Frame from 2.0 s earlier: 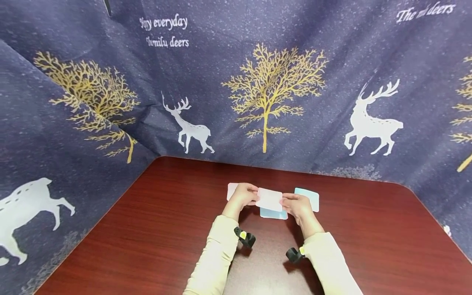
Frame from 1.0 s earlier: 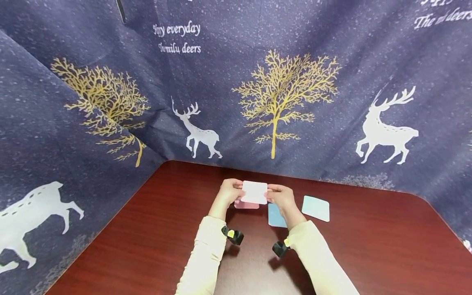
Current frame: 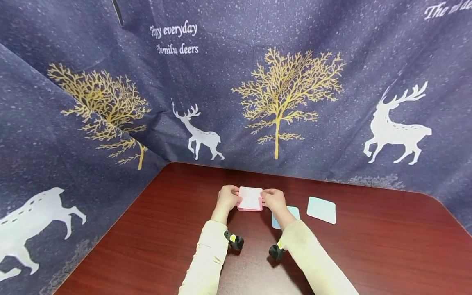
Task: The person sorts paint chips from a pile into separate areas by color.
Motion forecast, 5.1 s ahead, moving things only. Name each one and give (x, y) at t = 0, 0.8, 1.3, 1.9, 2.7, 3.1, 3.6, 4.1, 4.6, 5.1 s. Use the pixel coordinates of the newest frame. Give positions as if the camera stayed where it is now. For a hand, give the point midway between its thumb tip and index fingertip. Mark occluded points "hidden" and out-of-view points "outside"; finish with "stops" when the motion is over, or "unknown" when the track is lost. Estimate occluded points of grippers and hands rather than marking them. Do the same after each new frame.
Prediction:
left hand: (240, 196) (240, 198) (240, 196) (244, 191) (267, 195) (275, 200) (275, 202) stops
right hand: (261, 193) (258, 196) (258, 196) (271, 193) (292, 198) (296, 200) (297, 206) stops

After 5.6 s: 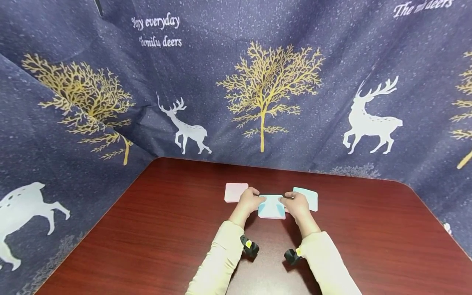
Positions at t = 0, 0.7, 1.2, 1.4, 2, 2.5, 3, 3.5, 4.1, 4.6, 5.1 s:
light blue paint chip: (271, 206) (271, 206) (271, 206) (271, 205) (271, 202) (274, 200) (284, 194) (294, 191) (305, 192) (306, 194) (308, 196)
left hand: (262, 197) (262, 197) (261, 197) (261, 197) (261, 198) (262, 195) (271, 189) (280, 188) (291, 188) (293, 189) (298, 192)
right hand: (282, 198) (280, 196) (282, 201) (283, 201) (284, 199) (287, 196) (298, 193) (307, 191) (318, 192) stops

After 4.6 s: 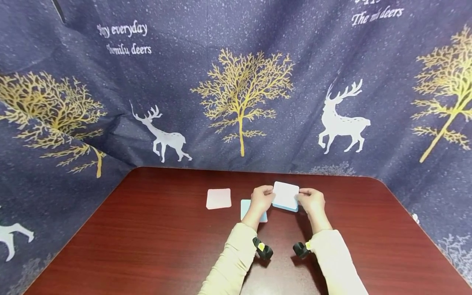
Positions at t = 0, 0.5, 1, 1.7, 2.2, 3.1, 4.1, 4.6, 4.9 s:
left hand: (273, 191) (278, 193) (278, 196) (279, 195) (260, 187) (244, 199) (243, 199) (240, 202) (240, 203)
right hand: (298, 194) (299, 194) (297, 195) (297, 193) (282, 189) (265, 200) (263, 204) stops

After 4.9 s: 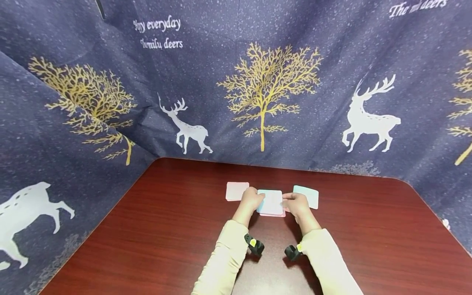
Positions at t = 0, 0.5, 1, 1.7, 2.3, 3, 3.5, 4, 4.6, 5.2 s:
light blue paint chip: (270, 202) (276, 199) (292, 192) (306, 188) (307, 190) (307, 194) (307, 194) (305, 198) stops
left hand: (260, 197) (263, 197) (278, 190) (292, 187) (295, 189) (296, 190) (294, 186) (274, 183) (261, 192) (262, 196)
right hand: (282, 202) (289, 199) (304, 192) (317, 190) (319, 191) (318, 193) (322, 189) (301, 188) (282, 197) (283, 198)

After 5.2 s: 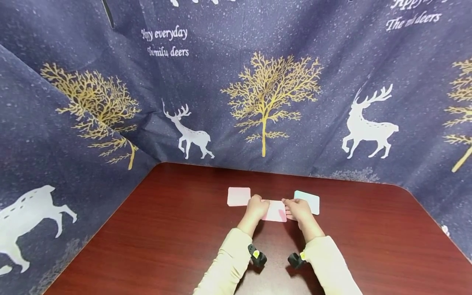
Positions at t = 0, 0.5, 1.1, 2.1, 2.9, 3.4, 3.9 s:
pink paint chip: (274, 211) (274, 210) (274, 210) (264, 196) (243, 191) (240, 194) (240, 195)
left hand: (264, 201) (264, 201) (264, 203) (253, 188) (236, 182) (232, 186) (231, 186)
right hand: (285, 203) (285, 209) (286, 208) (276, 195) (255, 191) (247, 190) (247, 190)

